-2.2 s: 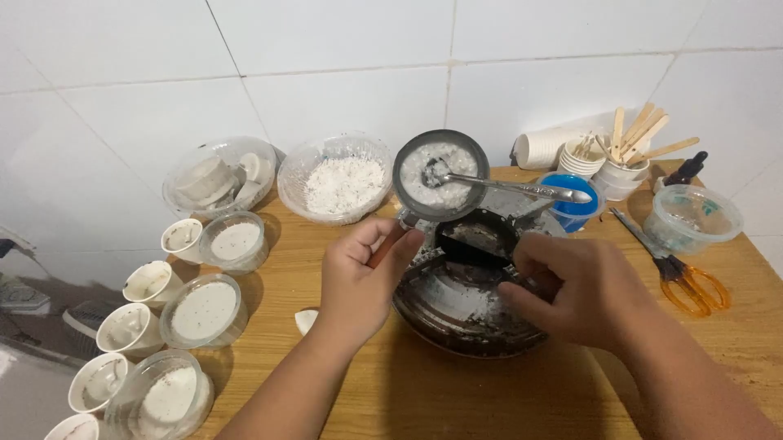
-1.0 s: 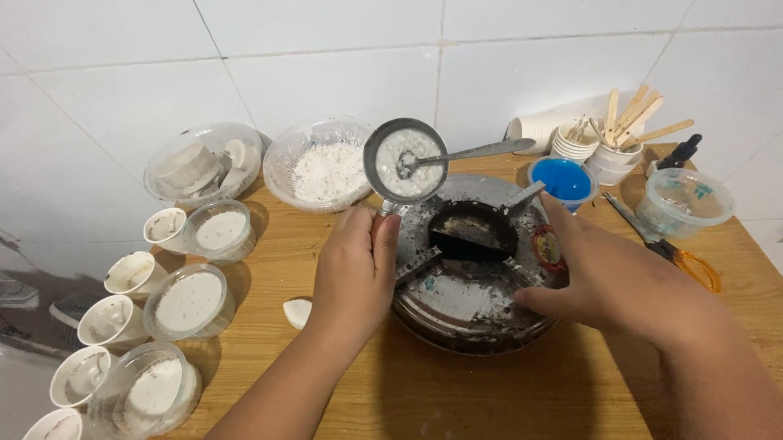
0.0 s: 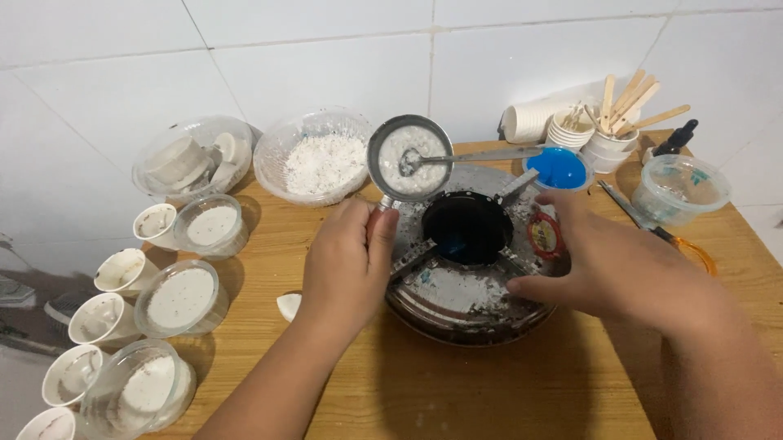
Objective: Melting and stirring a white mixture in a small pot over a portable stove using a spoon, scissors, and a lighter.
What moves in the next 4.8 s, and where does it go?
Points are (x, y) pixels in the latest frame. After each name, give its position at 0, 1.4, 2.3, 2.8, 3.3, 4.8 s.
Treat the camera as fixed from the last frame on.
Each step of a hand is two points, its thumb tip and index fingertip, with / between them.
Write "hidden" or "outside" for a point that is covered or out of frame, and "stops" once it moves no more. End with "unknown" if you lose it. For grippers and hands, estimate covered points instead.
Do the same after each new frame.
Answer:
small metal pot with wooden handle: (410, 160) (358, 160) (344, 236) (341, 233) (370, 231) (370, 231)
metal spoon: (469, 156) (409, 145) (370, 223) (369, 213) (405, 202) (405, 202)
orange-handled scissors: (661, 233) (661, 233) (661, 233) (661, 233) (661, 233) (686, 220)
white lighter with green print: hidden hidden (611, 282) (622, 288) (626, 185) (696, 230)
left hand: (388, 212)/(373, 243) (324, 191)/(307, 225) (317, 266)/(306, 273) (309, 282)/(310, 282) (380, 231)/(359, 235) (490, 287)/(471, 291)
right hand: (510, 290)/(545, 195) (539, 206)/(531, 177) (616, 265)/(628, 282) (618, 271)/(628, 277) (625, 200)/(622, 184) (662, 233)/(714, 284)

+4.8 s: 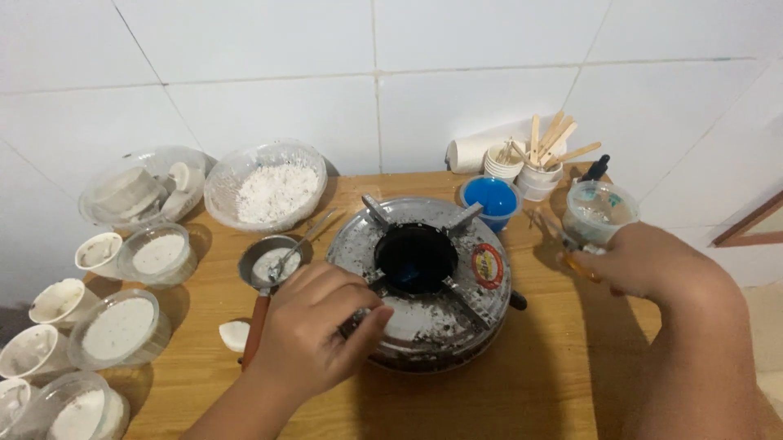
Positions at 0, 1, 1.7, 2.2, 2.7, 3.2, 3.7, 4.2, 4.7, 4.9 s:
orange-handled scissors: (568, 243) (474, 352) (225, 213) (249, 238) (307, 288) (434, 290) (403, 276) (634, 171) (570, 180) (569, 180)
white lighter with green print: (593, 251) (468, 322) (564, 203) (587, 191) (538, 288) (525, 282) (496, 268) stops
left hand: (388, 308)/(378, 312) (430, 333)/(455, 328) (110, 249)/(235, 176) (142, 242)/(242, 180) (351, 357)/(294, 240) (440, 325)/(457, 327) (413, 309)/(381, 250) (429, 313)/(412, 238) (437, 332)/(425, 261) (436, 330)/(421, 261)
right hand: (567, 254)/(612, 299) (438, 360)/(460, 382) (589, 170)/(561, 195) (565, 190)/(580, 218) (519, 273)/(540, 282) (440, 302)/(426, 281) (407, 310)/(404, 296) (673, 140)/(671, 155) (579, 148)/(588, 163) (580, 155)/(586, 173)

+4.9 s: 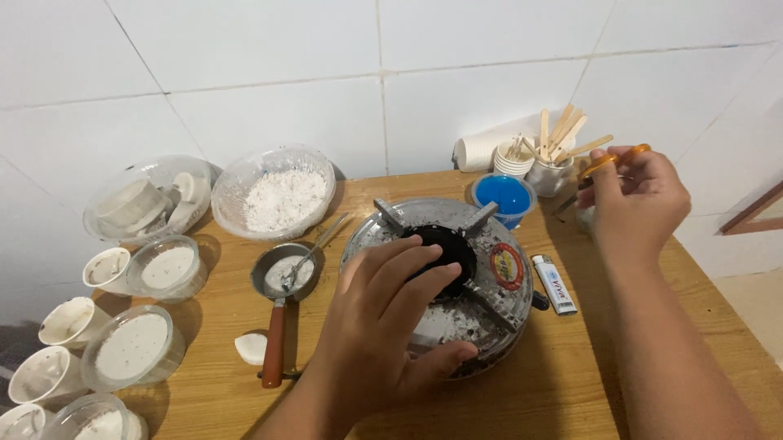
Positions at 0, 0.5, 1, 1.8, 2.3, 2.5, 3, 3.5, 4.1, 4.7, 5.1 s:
orange-handled scissors: (592, 178) (611, 170) (562, 207) (527, 224) (525, 225) (524, 222) (486, 244) (441, 245) (378, 243) (375, 244) (446, 276)
white lighter with green print: (554, 284) (554, 284) (554, 284) (554, 284) (554, 284) (554, 284) (554, 284) (554, 284) (554, 284) (541, 219) (537, 234)
short piece of white wick: (560, 216) (567, 203) (422, 241) (416, 277) (424, 282) (423, 279) (426, 233) (429, 184) (424, 186) (400, 175) (475, 190)
left hand: (475, 343)/(454, 271) (467, 335)/(452, 272) (442, 295)/(432, 261) (423, 284)/(431, 280) (430, 287)/(427, 294) (430, 285)/(434, 275) (433, 345)/(415, 263) (460, 331)/(446, 273) (327, 312)/(360, 280) (370, 309)/(382, 299) (449, 385)/(448, 360)
right hand: (601, 152)/(609, 170) (636, 148)/(630, 149) (634, 169)/(610, 171) (584, 182)/(548, 190) (577, 182)/(549, 192) (574, 182)/(553, 191) (474, 324)/(477, 307) (453, 291)/(444, 288) (532, 205)/(538, 209) (544, 201)/(518, 217) (534, 176)/(514, 249)

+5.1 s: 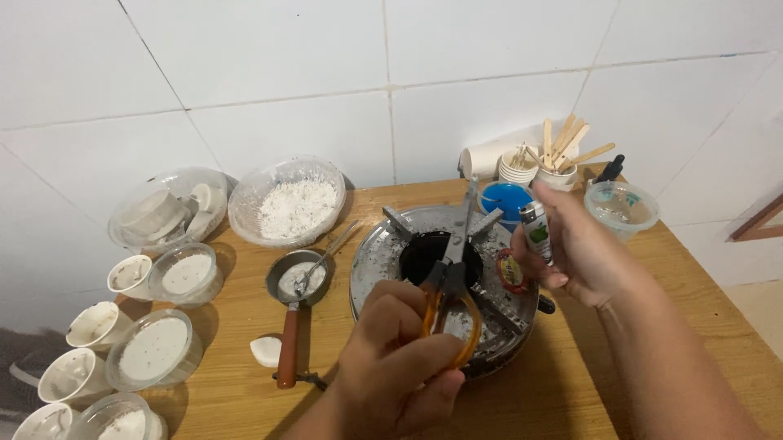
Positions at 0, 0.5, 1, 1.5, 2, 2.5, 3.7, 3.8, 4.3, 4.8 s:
orange-handled scissors: (453, 271) (468, 276) (468, 277) (460, 273) (448, 264) (460, 270) (466, 274) (464, 274) (455, 267) (424, 284)
white lighter with green print: (537, 232) (533, 229) (528, 236) (543, 225) (545, 226) (535, 235) (533, 237) (533, 237) (582, 204) (609, 201)
short piece of white wick: (478, 193) (503, 202) (502, 203) (499, 199) (482, 195) (494, 205) (498, 208) (498, 208) (486, 204) (428, 234)
left hand: (456, 371)/(455, 350) (476, 377)/(462, 362) (477, 379)/(469, 354) (473, 377)/(462, 357) (462, 358)/(451, 344) (474, 370)/(463, 351) (482, 372)/(471, 347) (480, 371)/(469, 348) (471, 364)/(462, 342) (428, 338)/(397, 361)
right hand: (536, 181)/(518, 251) (527, 193)/(535, 250) (513, 212)/(530, 260) (537, 183)/(545, 248) (533, 189)/(550, 250) (530, 201)/(530, 240) (513, 211)/(516, 247) (525, 206)/(529, 248) (620, 161)/(566, 207) (650, 164)/(599, 201)

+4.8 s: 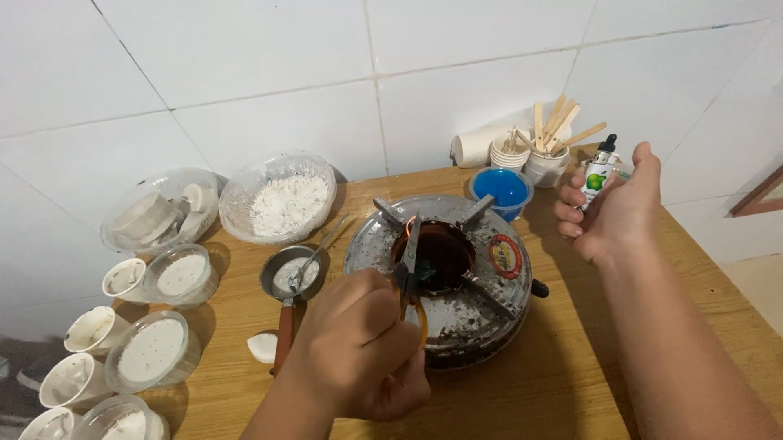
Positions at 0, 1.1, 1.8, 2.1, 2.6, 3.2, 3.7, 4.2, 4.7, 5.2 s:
orange-handled scissors: (407, 275) (428, 284) (408, 274) (368, 263) (384, 272) (351, 274) (354, 272) (358, 221) (410, 197) (467, 219)
white lighter with green print: (595, 182) (587, 181) (585, 182) (584, 181) (583, 182) (583, 181) (564, 188) (544, 239) (540, 244) (535, 251)
short piece of white wick: (410, 225) (426, 265) (423, 230) (433, 219) (415, 253) (517, 297) (520, 292) (477, 177) (487, 82) (528, 81)
left hand: (413, 330)/(382, 353) (424, 332)/(399, 354) (421, 329)/(396, 345) (346, 314)/(351, 304) (398, 299)/(388, 298) (228, 267)/(278, 279) (234, 260)/(280, 275) (254, 241)/(287, 247) (364, 257)/(368, 258) (419, 285)/(414, 279)
right hand: (638, 142)/(588, 183) (615, 145)/(577, 182) (611, 145)/(575, 185) (611, 145)/(572, 184) (610, 143)/(569, 183) (609, 144)/(571, 184) (572, 165)/(545, 187) (534, 248)/(566, 274) (479, 236)/(472, 242) (464, 271)/(445, 261)

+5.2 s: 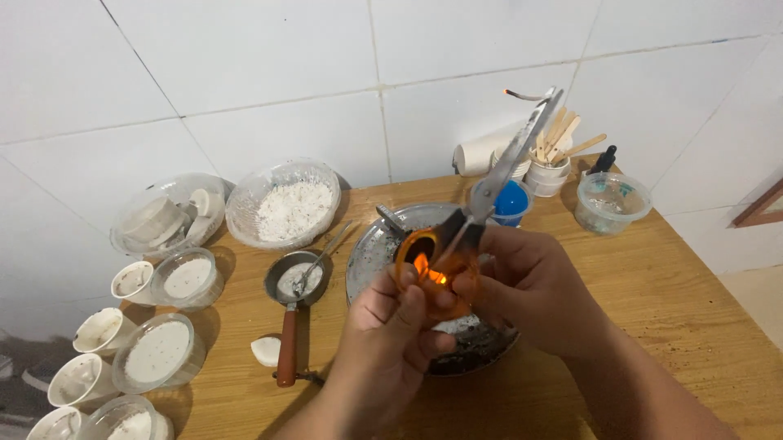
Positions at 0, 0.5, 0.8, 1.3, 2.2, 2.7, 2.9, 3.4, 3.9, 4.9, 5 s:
small metal pot with wooden handle: (296, 280) (296, 280) (296, 280) (296, 280) (281, 284) (286, 283) (292, 282) (298, 262) (341, 229) (342, 221) (341, 220)
metal spoon: (324, 255) (324, 255) (324, 255) (324, 255) (305, 260) (311, 261) (317, 260) (325, 241) (378, 205) stops
orange-handled scissors: (465, 226) (587, 173) (564, 216) (562, 258) (552, 248) (536, 224) stops
short piece of white wick: (524, 97) (650, 35) hidden hidden hidden hidden hidden hidden hidden hidden hidden
black stove control lever: (536, 296) (536, 296) (536, 296) (536, 296) (536, 296) (531, 296) (533, 295) (530, 287) (508, 283) (513, 276) (513, 276)
left hand: (418, 290)/(413, 284) (401, 282)/(420, 259) (316, 258)/(317, 254) (308, 306)/(267, 335) (299, 326)/(282, 351) (299, 329)/(280, 348) (301, 328)/(280, 344) (301, 317)/(284, 327) (338, 293)/(331, 308) (342, 291)/(341, 289) (340, 291)/(341, 287)
right hand: (461, 277)/(443, 267) (553, 203)/(566, 159) (570, 246)/(563, 227) (565, 289)/(580, 284) (549, 264)/(577, 284) (541, 303)/(533, 294) (533, 313)/(535, 296) (522, 304)/(529, 302) (505, 296)/(524, 293) (512, 287)/(521, 290) (511, 287)/(522, 288)

